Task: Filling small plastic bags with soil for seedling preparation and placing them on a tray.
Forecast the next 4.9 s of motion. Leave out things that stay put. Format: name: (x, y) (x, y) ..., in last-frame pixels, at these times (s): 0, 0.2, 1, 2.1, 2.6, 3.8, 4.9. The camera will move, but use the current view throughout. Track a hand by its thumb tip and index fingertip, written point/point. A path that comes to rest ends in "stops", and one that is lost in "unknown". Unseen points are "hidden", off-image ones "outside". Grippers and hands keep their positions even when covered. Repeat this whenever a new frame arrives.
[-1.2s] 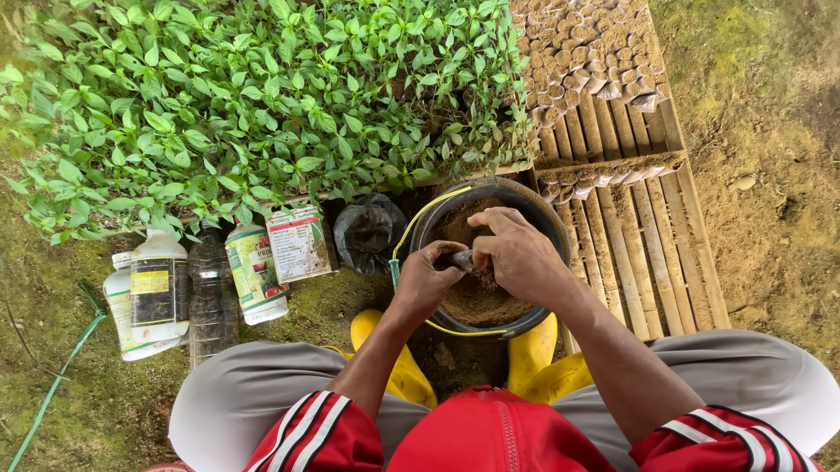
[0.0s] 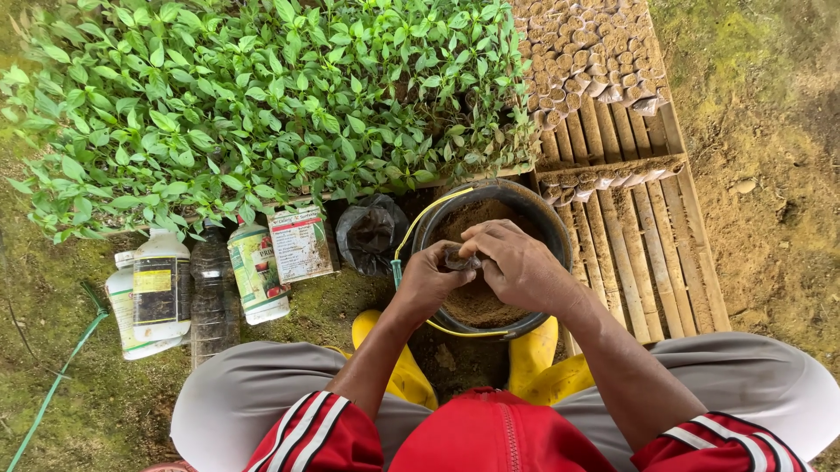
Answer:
left hand: (472, 272)/(472, 259) (464, 266)/(469, 256) (462, 264)/(466, 252) (463, 269)/(468, 251) (465, 270)/(467, 249) (467, 266)/(466, 249) (469, 274)/(464, 231)
right hand: (485, 258)/(471, 257) (488, 249)/(470, 266) (494, 243)/(469, 252) (492, 236)/(488, 256) (489, 190)/(485, 233) (473, 249)/(462, 246) (481, 283)/(475, 246)

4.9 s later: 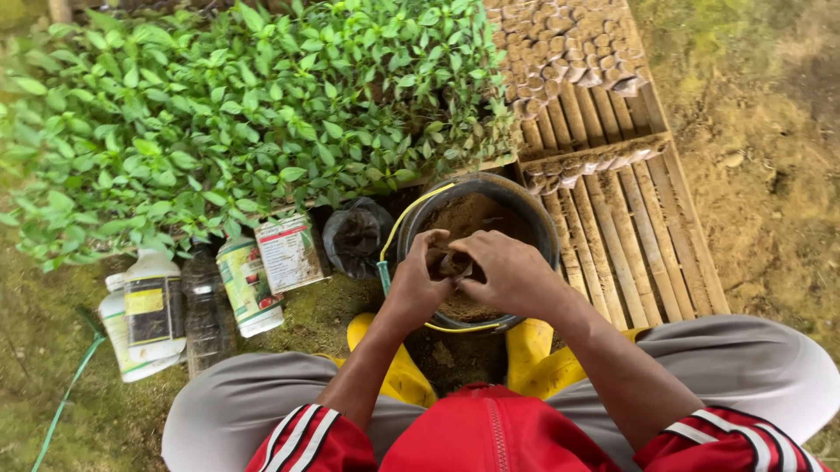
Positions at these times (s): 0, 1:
small plastic seedling bag: (454, 265) (692, 129)
left hand: (453, 276)/(445, 233) (432, 268)/(424, 240)
right hand: (464, 284)/(456, 247) (682, 140)/(677, 146)

